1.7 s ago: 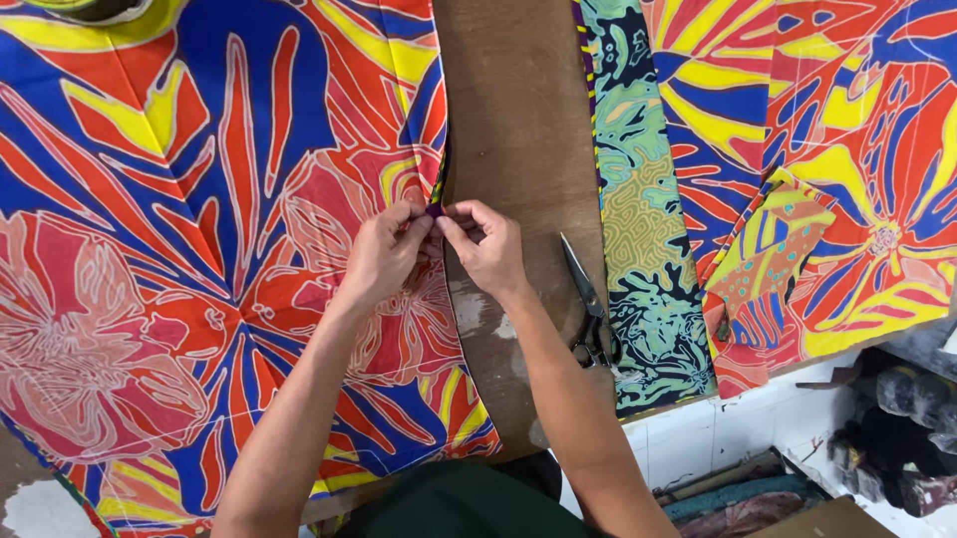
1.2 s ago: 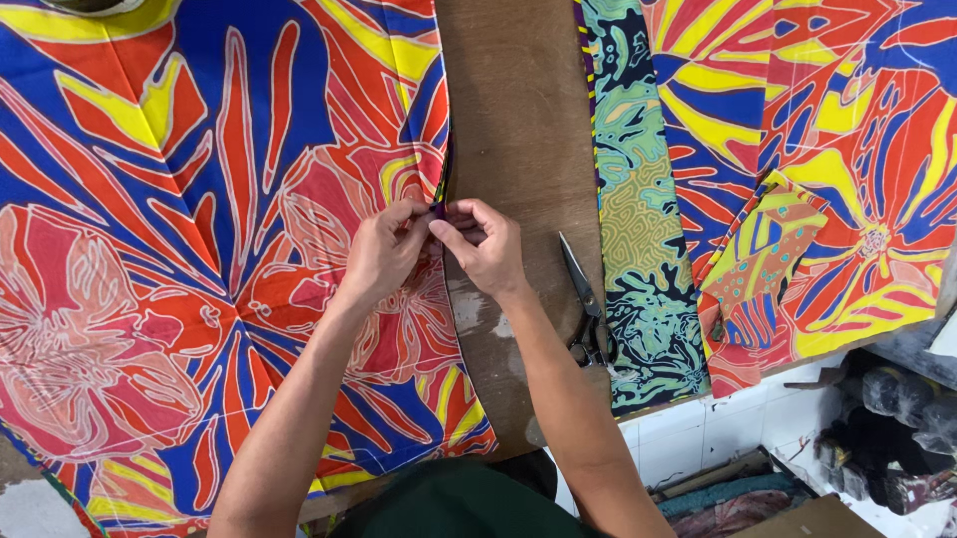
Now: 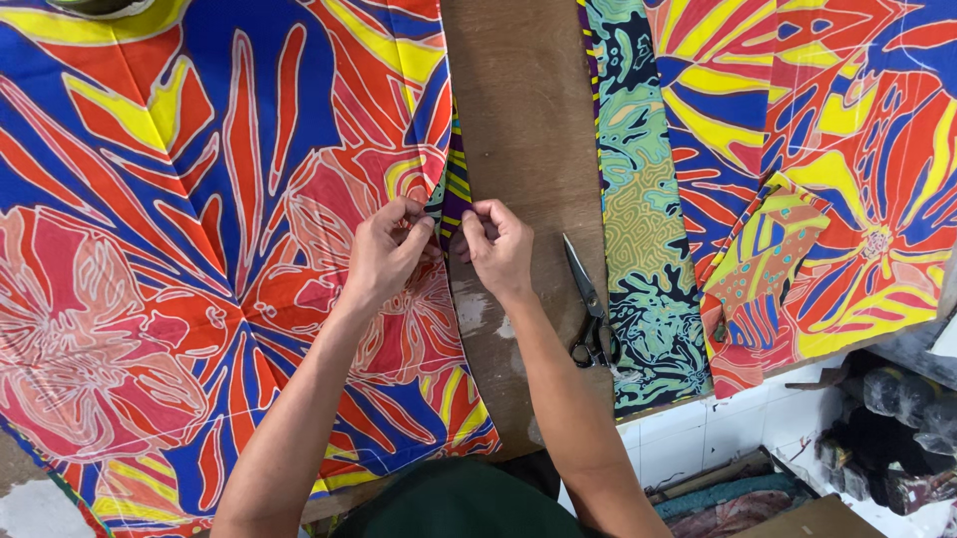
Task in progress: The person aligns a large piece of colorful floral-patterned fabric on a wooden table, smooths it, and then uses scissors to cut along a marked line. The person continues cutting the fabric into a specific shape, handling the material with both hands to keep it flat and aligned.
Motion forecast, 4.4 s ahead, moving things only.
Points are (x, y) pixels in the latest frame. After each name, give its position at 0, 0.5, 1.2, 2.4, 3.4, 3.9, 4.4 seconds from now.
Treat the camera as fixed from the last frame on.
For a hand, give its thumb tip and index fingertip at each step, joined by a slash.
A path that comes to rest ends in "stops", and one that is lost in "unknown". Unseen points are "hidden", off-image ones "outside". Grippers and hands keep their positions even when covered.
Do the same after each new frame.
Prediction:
left hand: (427, 219)/(426, 221) (431, 219)/(432, 218) (433, 220)/(435, 213) (436, 222)/(436, 210) (433, 219)/(435, 209) (431, 225)/(432, 215) (419, 218)/(424, 198)
right hand: (465, 212)/(462, 216) (452, 219)/(457, 212) (453, 223)/(453, 221) (448, 224)/(448, 215) (448, 223)/(448, 215) (469, 216)/(476, 200) (438, 218)/(446, 208)

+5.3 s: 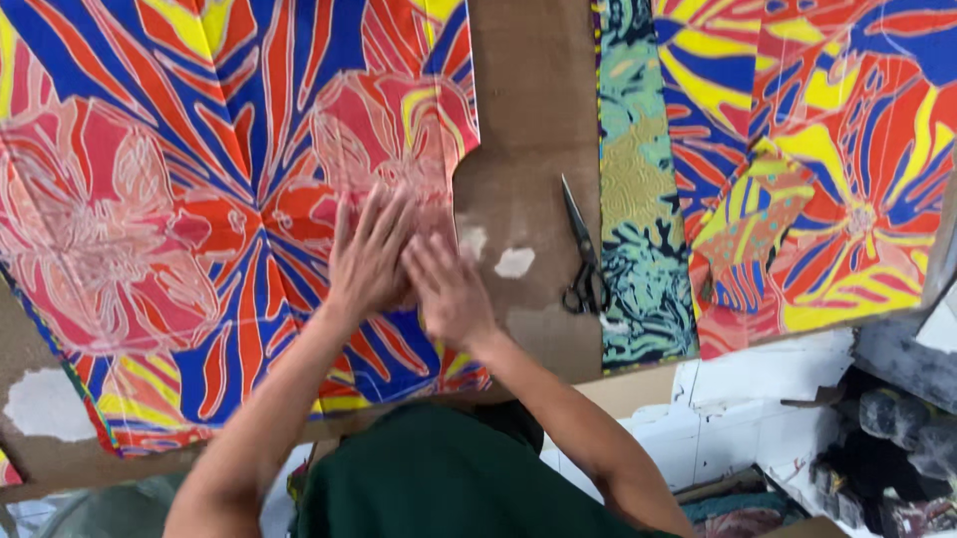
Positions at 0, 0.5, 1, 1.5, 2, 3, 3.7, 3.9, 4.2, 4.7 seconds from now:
large floral fabric panel: (248, 172) (244, 216) (262, 281) (295, 301) (292, 278) (287, 285) (288, 284) stops
left hand: (412, 248)/(405, 200) (376, 383)/(369, 347) (467, 394)/(456, 380) (469, 382)/(463, 378) (476, 383)/(466, 372) (471, 388)/(468, 381) (479, 382)/(470, 374) (479, 378)/(469, 373) (484, 374)/(464, 375) (466, 365)/(464, 377)
right hand: (430, 289)/(419, 253) (504, 395)/(504, 375) (473, 403)/(470, 387) (499, 387)/(497, 366) (488, 373)/(488, 370) (497, 363)/(491, 362) (482, 376)/(494, 372) (489, 377)/(489, 379) (482, 380)/(486, 383) (488, 375)/(479, 367)

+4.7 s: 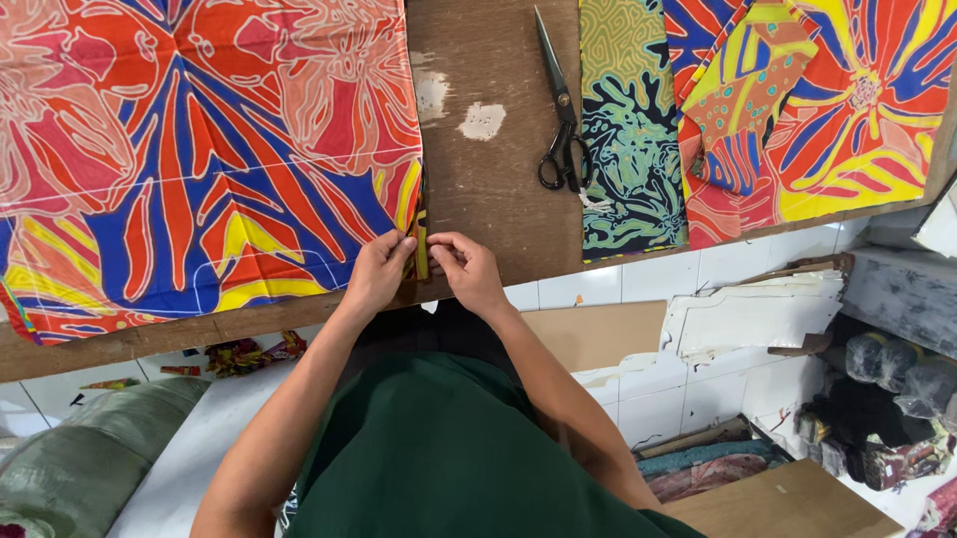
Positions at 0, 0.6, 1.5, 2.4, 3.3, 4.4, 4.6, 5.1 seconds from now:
large floral fabric panel: (185, 84) (188, 82) (183, 85) (168, 84) (118, 106) (118, 106) (118, 106) (45, 132)
black tailor's scissors: (564, 112) (564, 112) (564, 112) hidden (577, 127) (503, 224) (484, 228) (464, 219)
left hand: (413, 239)/(412, 255) (417, 244)/(414, 251) (417, 246)/(423, 253) (300, 243)/(274, 201) (333, 319)/(302, 302) (456, 312)/(476, 288) (420, 309)/(448, 282) (388, 269)/(402, 262)
right hand: (436, 248)/(428, 242) (427, 253)/(431, 245) (432, 250)/(435, 250) (366, 266)/(385, 203) (566, 183)/(581, 146) (526, 252)/(544, 226) (499, 257)/(519, 233) (471, 251)/(489, 228)

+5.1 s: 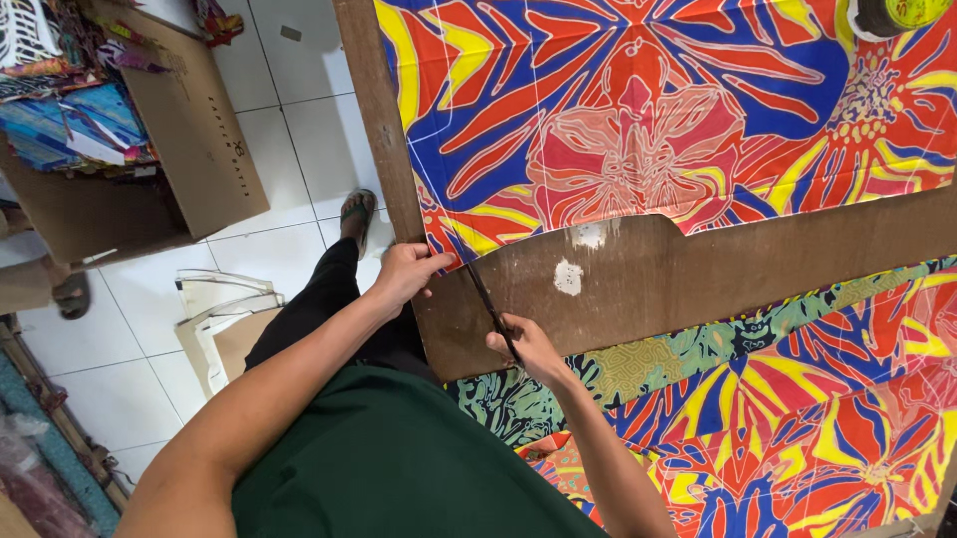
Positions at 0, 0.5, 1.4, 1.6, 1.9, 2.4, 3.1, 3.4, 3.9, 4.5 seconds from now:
large floral fabric panel: (658, 57) (659, 37) (653, 18) (650, 9) (645, 3) (652, 37) (652, 37) (652, 37) (536, 101) (501, 135)
black tailor's scissors: (493, 314) (491, 304) (471, 256) (465, 240) (465, 232) (463, 225) (511, 317) (454, 338) (363, 388) (300, 305)
small floral fabric scrap: hidden hidden hidden hidden hidden (444, 232) (117, 22) hidden hidden hidden
left hand: (452, 256)/(453, 264) (445, 246)/(446, 263) (444, 243)/(448, 260) (445, 243)/(450, 258) (448, 245)/(453, 260) (451, 261)/(450, 272) (169, 92)/(130, 69) (282, 139)/(294, 99) (380, 230)/(420, 215) (330, 256)/(341, 266)
right hand: (488, 338)/(497, 342) (489, 338)/(505, 348) (466, 284)/(485, 297) (463, 269)/(482, 287) (459, 258)/(469, 274) (463, 262)/(474, 274) (494, 345)/(499, 359) (429, 348)/(426, 368) (342, 387)/(318, 381) (271, 306)/(248, 309)

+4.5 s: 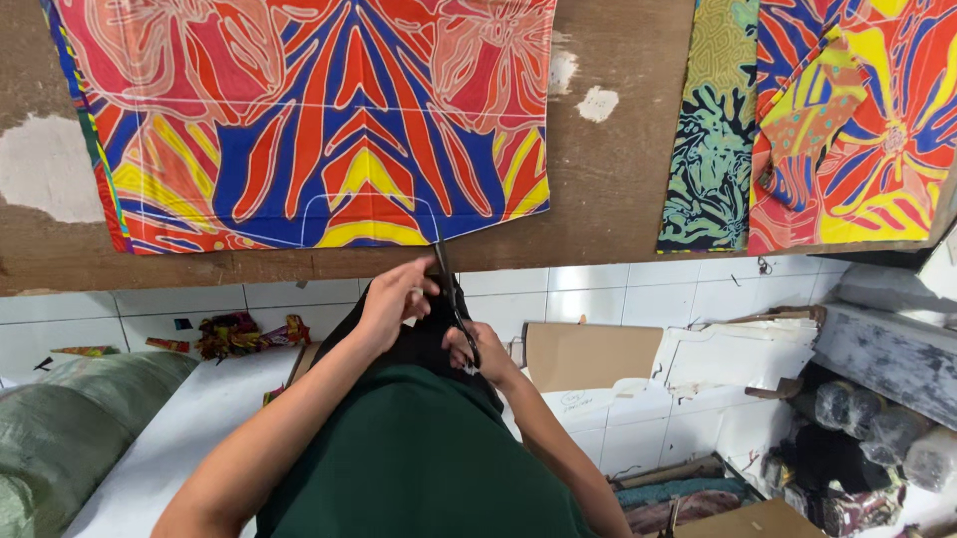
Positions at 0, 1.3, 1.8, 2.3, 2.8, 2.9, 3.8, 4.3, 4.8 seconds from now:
large floral fabric panel: (336, 60) (338, 91) (326, 91) (319, 67) (309, 1) outside (314, 2) (313, 3) outside
black tailor's scissors: (456, 306) (460, 291) (466, 290) (462, 274) (459, 239) (449, 232) (392, 229) (382, 226) (429, 238)
left hand: (419, 268)/(432, 263) (421, 243)/(424, 263) (405, 258)/(410, 276) (391, 268)/(401, 284) (391, 266)/(402, 281) (391, 264)/(403, 277) (387, 270)/(397, 281) (386, 272)/(397, 284) (397, 272)/(410, 279)
right hand: (450, 329)/(449, 348) (456, 320)/(471, 339) (472, 317)/(491, 332) (479, 303)/(502, 308) (486, 260)/(509, 254) (477, 251)/(501, 243) (422, 244)/(450, 235) (413, 242)/(438, 232) (479, 264)/(501, 256)

